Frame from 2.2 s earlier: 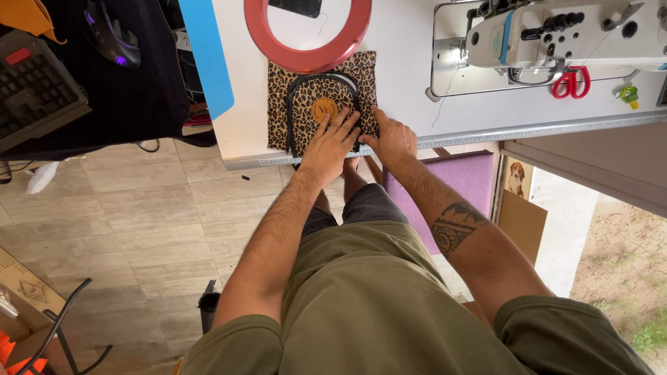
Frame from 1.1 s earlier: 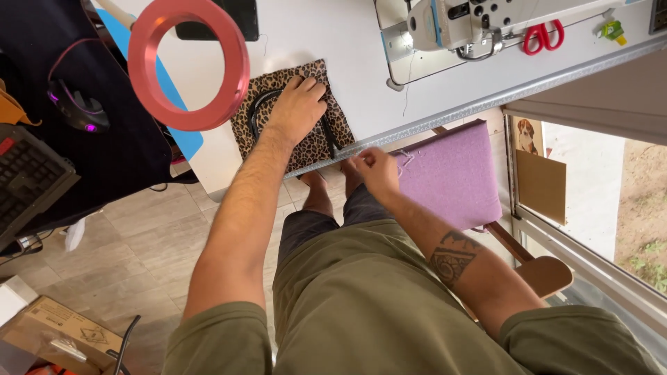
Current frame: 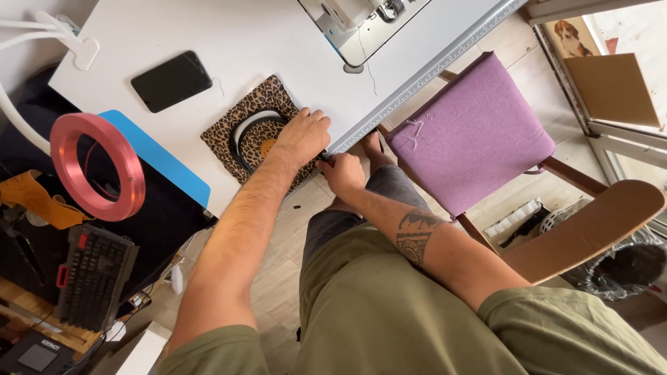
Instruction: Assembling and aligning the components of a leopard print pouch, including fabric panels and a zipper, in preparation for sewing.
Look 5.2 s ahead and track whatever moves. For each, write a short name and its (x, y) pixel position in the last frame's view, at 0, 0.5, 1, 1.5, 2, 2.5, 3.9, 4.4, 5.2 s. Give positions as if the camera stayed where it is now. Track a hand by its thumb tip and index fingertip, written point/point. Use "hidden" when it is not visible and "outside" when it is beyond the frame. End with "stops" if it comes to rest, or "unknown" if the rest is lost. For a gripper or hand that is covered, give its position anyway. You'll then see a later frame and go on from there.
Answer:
arched leopard print panel with round orange logo: (266, 148) (311, 176) (284, 259) (266, 271) (271, 247) (237, 246) (236, 308) (235, 319) (250, 317)
U-shaped leopard print fabric panel: (245, 108) (242, 163) (241, 248) (225, 270) (231, 262) (215, 270) (210, 322) (210, 330) (214, 319)
left hand: (321, 135)/(318, 141) (310, 180)/(306, 168) (283, 257)/(270, 240) (268, 272)/(253, 256) (263, 268)/(250, 257) (241, 269)/(229, 261) (239, 314)/(230, 309) stops
right hand: (318, 165)/(327, 176) (324, 177)/(321, 168) (270, 254)/(270, 251) (252, 276)/(252, 271) (271, 226)/(256, 223) (401, 176)/(396, 167) (242, 301)/(226, 296) (219, 321)/(213, 319) (240, 306)/(233, 298)

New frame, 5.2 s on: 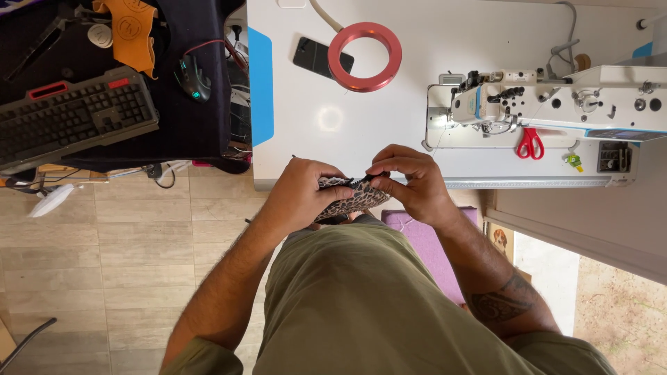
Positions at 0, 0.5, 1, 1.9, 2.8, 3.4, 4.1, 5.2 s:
U-shaped leopard print fabric panel: (331, 182) (338, 184) (340, 189) (339, 192) (304, 167) (304, 163) (311, 161) (330, 177)
left hand: (355, 191)/(353, 185) (358, 188)/(360, 182) (358, 191)/(362, 192) (358, 191)/(359, 194) (362, 186)/(358, 182) (363, 182)/(359, 179) (363, 176)/(360, 176) (362, 178)/(363, 174)

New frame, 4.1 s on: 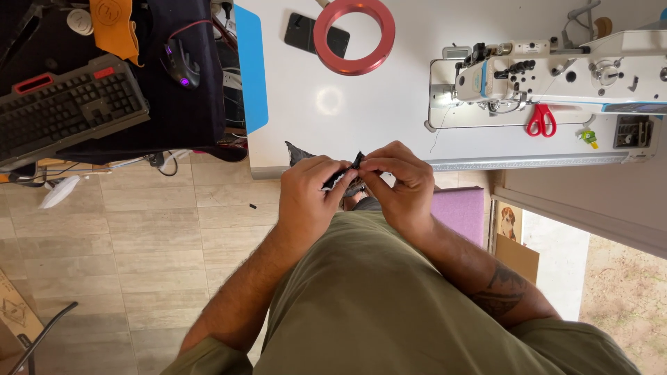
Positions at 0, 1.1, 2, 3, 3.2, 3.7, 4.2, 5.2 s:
arched leopard print panel with round orange logo: (356, 183) (355, 184) (358, 184) (362, 183) (361, 189) (364, 200) (363, 198) (356, 161)
U-shaped leopard print fabric panel: (298, 155) (319, 172) (318, 174) (278, 167) (277, 170) (274, 177) (303, 167) (324, 183)
left hand: (354, 170)/(352, 169) (353, 172)/(354, 169) (346, 169)/(352, 168) (345, 180)/(346, 176) (347, 184)/(345, 181) (349, 196)/(343, 195) (352, 203)/(352, 152) (348, 187)/(343, 146)
right hand: (357, 169)/(362, 168) (359, 170)/(359, 164) (356, 169)/(356, 162) (362, 170)/(362, 168) (360, 175)/(359, 172) (364, 186)/(359, 186) (365, 181)/(359, 181) (354, 182)/(358, 177)

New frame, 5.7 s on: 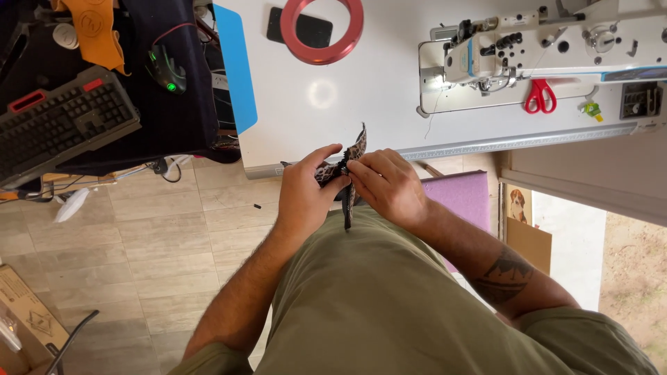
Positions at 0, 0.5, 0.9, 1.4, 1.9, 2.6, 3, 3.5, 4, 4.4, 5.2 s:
arched leopard print panel with round orange logo: (352, 162) (364, 162) (350, 149) (338, 130) (322, 113) (317, 124) (314, 129) (318, 132) (312, 137) (288, 124) (335, 174)
U-shaped leopard print fabric panel: (324, 173) (338, 173) (332, 177) (303, 132) (273, 113) (283, 111) (279, 106) (290, 114) (273, 116) (239, 109) (335, 129)
left hand: (349, 176)/(341, 141) (366, 175)/(365, 161) (328, 138)/(333, 141) (334, 156)/(292, 133) (270, 187)/(280, 127) (334, 161)/(316, 148) (323, 159)/(315, 152) (318, 175)/(309, 162) (306, 142)/(296, 148) (262, 121)/(252, 124) (297, 137)/(295, 118)
right hand: (352, 171)/(349, 166) (370, 170)/(366, 167) (354, 192)/(350, 190) (346, 178)/(345, 175) (348, 166)/(349, 162) (333, 165)/(333, 161) (336, 169)/(333, 167) (333, 165)/(332, 160) (331, 179)/(330, 176) (362, 183)/(362, 180) (386, 131)/(383, 129)

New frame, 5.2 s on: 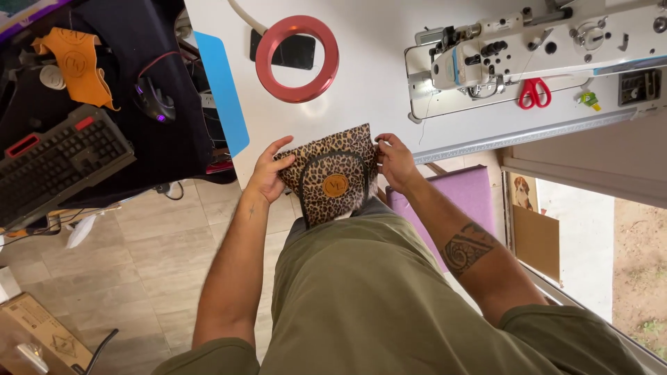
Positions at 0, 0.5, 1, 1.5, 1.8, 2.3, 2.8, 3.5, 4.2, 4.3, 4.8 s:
arched leopard print panel with round orange logo: (333, 189) (325, 186) (329, 141) stops
U-shaped leopard print fabric panel: (329, 144) (326, 154) (318, 99) (319, 99) (316, 106) stops
left hand: (292, 157)/(288, 138) (295, 148)/(291, 143) (273, 147)/(273, 135) (303, 185)/(293, 155) (294, 183)/(290, 162) (288, 189)/(286, 163) (286, 177)/(279, 164) (293, 190)/(275, 174) (311, 179)/(290, 136) stops
right hand: (381, 141)/(378, 139) (376, 137)/(375, 134) (389, 152)/(386, 145) (363, 155)/(373, 158) (375, 153)/(381, 157) (398, 178)/(394, 173) (394, 135)/(396, 133) (384, 168)/(382, 167) (363, 161)/(356, 125) (363, 161)/(357, 126) (363, 158)/(356, 121)

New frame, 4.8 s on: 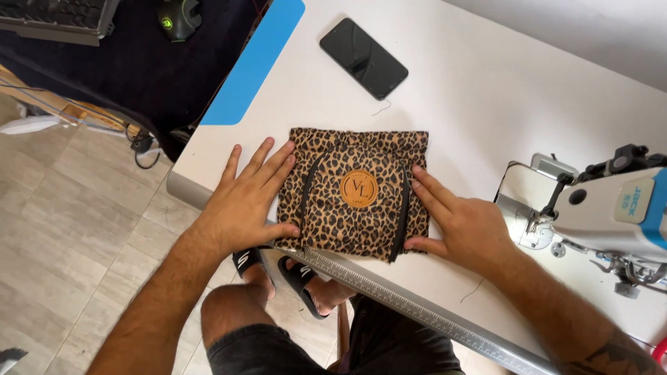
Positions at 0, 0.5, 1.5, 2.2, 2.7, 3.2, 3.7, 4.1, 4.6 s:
arched leopard print panel with round orange logo: (356, 201) (356, 201) (376, 264) (380, 260) (377, 262) (378, 276) (386, 292) outside (472, 338)
U-shaped leopard print fabric panel: (360, 140) (360, 140) (329, 213) (330, 212) (322, 214) (317, 222) (323, 233) (284, 217) (310, 174)
left hand: (307, 238)/(293, 160) (300, 241)/(281, 229) (350, 340)/(323, 314) (334, 338)/(309, 307) (318, 296)/(313, 293) (294, 301)/(284, 281) (294, 286)/(290, 261) (239, 222)/(244, 211) (289, 210)/(277, 190)
right hand: (400, 243)/(412, 182) (415, 263)/(413, 251) (365, 343)/(376, 367) (370, 338)/(383, 360) (364, 330)/(371, 354) (376, 328)/(375, 346) (399, 333)/(393, 315) outside outside/(477, 345)

